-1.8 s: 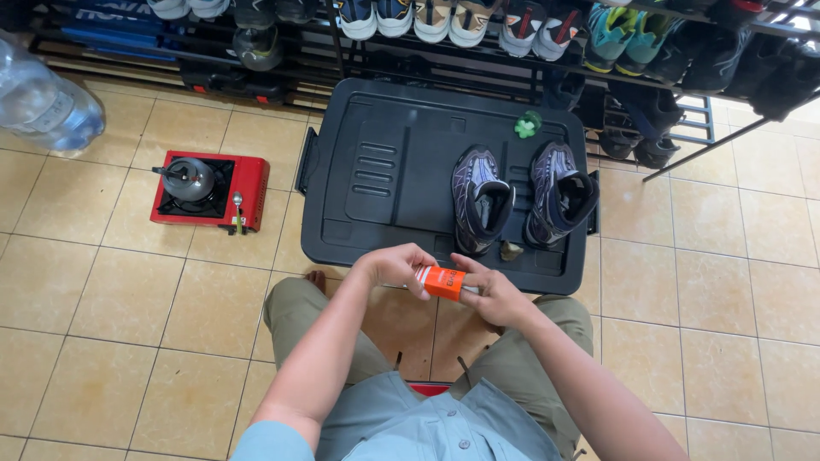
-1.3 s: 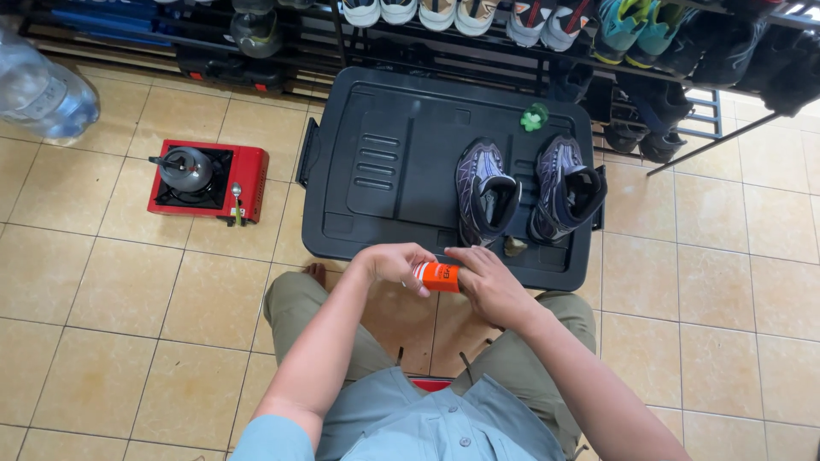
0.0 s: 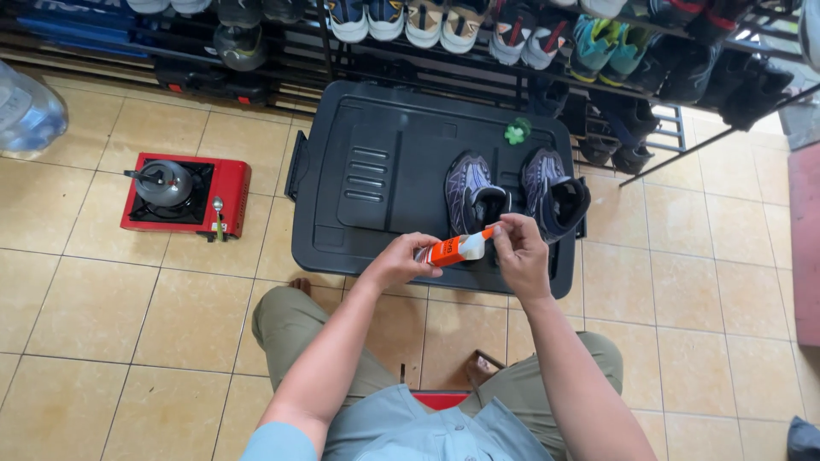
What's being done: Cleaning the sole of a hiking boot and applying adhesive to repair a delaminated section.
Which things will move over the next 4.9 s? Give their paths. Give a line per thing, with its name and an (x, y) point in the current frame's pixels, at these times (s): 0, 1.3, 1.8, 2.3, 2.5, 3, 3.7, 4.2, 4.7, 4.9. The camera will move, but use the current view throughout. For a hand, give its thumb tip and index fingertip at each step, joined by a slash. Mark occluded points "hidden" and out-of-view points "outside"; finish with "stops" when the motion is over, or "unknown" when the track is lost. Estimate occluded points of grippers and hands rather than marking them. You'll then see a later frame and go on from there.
orange and white glue box: (443, 252) (400, 218) stops
white glue bottle: (471, 243) (509, 139) (504, 134) (516, 237) (538, 265) (557, 319) (540, 277) (533, 301) (524, 267) (517, 255)
small orange bottle cap: (489, 232) (533, 95) (526, 87) (557, 214) (596, 273) hidden hidden hidden (561, 248) (533, 273)
red folding chair: (439, 400) (481, 321) (456, 321) (449, 335) stops
left hand: (442, 276)/(443, 248) (450, 301)/(452, 308) (456, 312)/(449, 300) (517, 238)/(518, 223) (539, 269)/(541, 254) (554, 315)/(558, 309) (548, 288)/(549, 264) (533, 295)/(550, 301) (525, 270)/(538, 265) (526, 265)/(529, 250)
right hand: (500, 227)/(503, 218) (534, 119)/(533, 114) (526, 116)/(525, 106) (539, 199)/(536, 186) (584, 219)/(565, 210) (620, 236)/(583, 286) (571, 207)/(547, 248) (636, 177)/(601, 228) (557, 244)/(564, 230) (532, 267)/(523, 259)

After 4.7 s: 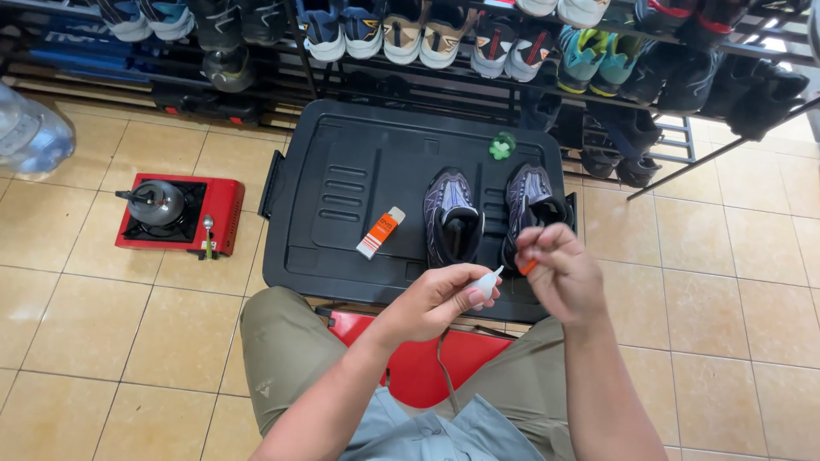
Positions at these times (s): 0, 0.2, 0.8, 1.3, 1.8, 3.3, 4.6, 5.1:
white glue bottle: (483, 288) (481, 274) (485, 267) (499, 253) (550, 255) (631, 394) (619, 438) (623, 441)
small orange bottle cap: (528, 266) (513, 293) hidden hidden (506, 287) stops
purple hiking boot: (452, 220) (452, 220) (452, 220) (452, 220) (452, 244) outside outside outside
left hand: (484, 292)/(500, 286) (489, 286)/(495, 268) (494, 268)/(488, 253) (499, 254)/(487, 235) (428, 261)/(419, 243) (533, 404)/(552, 384) outside/(540, 456) outside/(535, 456)
right hand: (534, 261)/(539, 246) (519, 285)/(508, 276) (503, 283)/(503, 264) (503, 263)/(501, 254) (558, 260)/(559, 254) (645, 413)/(645, 383) (626, 455)/(643, 421) (634, 458)/(644, 422)

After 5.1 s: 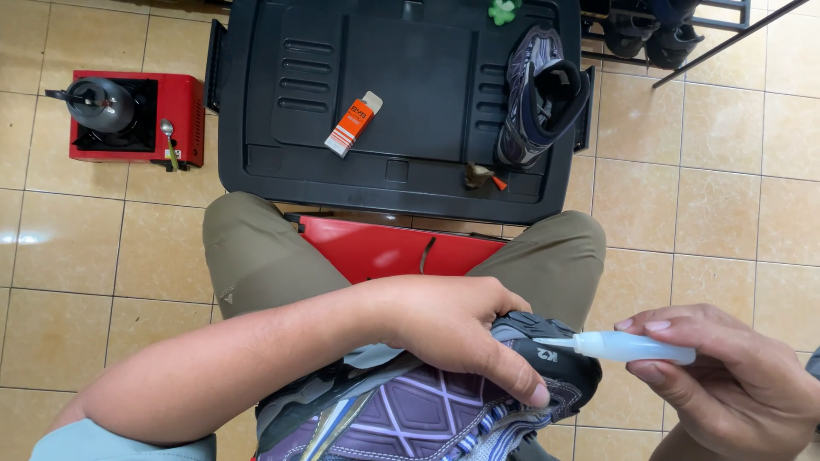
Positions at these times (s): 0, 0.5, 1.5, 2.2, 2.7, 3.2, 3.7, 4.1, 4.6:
white glue bottle: (625, 347) (635, 355) (651, 361) (641, 361) (642, 364) (652, 368) (652, 370) (647, 370) (655, 373)
right hand: (636, 365)/(654, 326) (649, 375)/(658, 333) (662, 372)/(686, 338) (652, 380)/(668, 341) (651, 385)/(667, 344) (660, 382)/(681, 348) (659, 388)/(686, 354) (654, 384)/(680, 353) (662, 389)/(685, 355)

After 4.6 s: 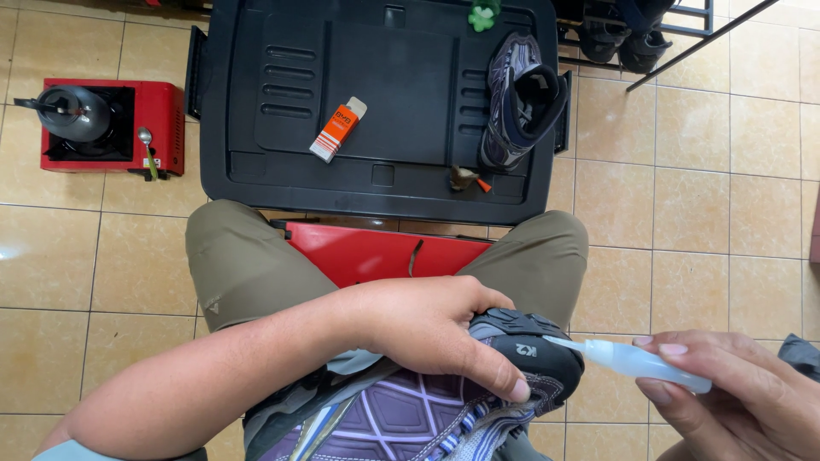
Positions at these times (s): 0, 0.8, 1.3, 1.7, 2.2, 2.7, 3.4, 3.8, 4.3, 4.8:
white glue bottle: (637, 362) (647, 365) (652, 365) (646, 371) (647, 375) (663, 379) (662, 374) (650, 371) (648, 374) (647, 378)
left hand: (522, 393)/(502, 365) (524, 391)/(539, 334) (520, 388)/(542, 334) (519, 393)/(540, 343) (519, 394)/(542, 345) (514, 391)/(540, 342) (512, 385)/(544, 342) stops
right hand: (644, 377)/(664, 343) (652, 381)/(680, 350) (658, 380)/(685, 351) (652, 388)/(675, 354) (652, 390)/(676, 359) (674, 388)/(703, 362) (669, 392)/(699, 358) (653, 382)/(688, 352) (651, 388)/(678, 357) (654, 388)/(679, 361)

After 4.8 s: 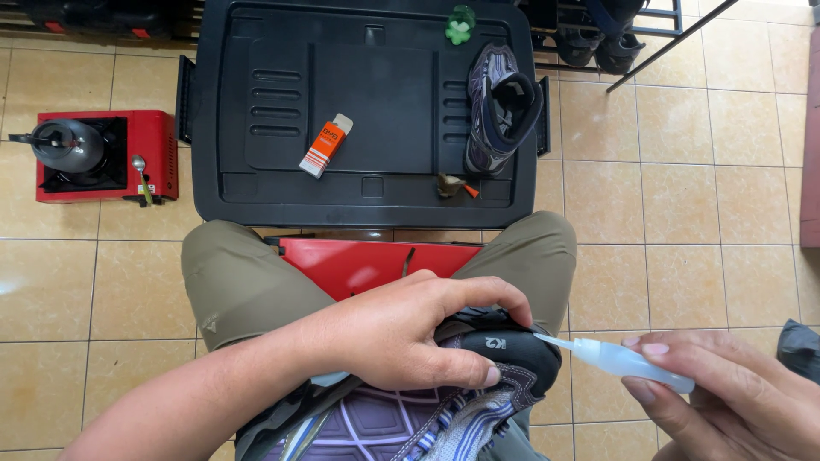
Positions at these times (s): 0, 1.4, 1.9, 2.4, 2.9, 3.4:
white glue bottle: (625, 362) (630, 230) (596, 217) (588, 212) (594, 216) (594, 220)
purple hiking boot: (406, 408) (441, 330) (416, 333) (408, 334) (403, 335) (401, 335)
left hand: (489, 373)/(524, 330) (457, 255)/(495, 180) (436, 259)/(477, 180) (431, 263)/(469, 185) stops
right hand: (632, 371)/(653, 343) (640, 246)/(670, 215) (607, 231)/(637, 200) (595, 224)/(622, 189) (598, 235)/(627, 195) (597, 238)/(626, 202)

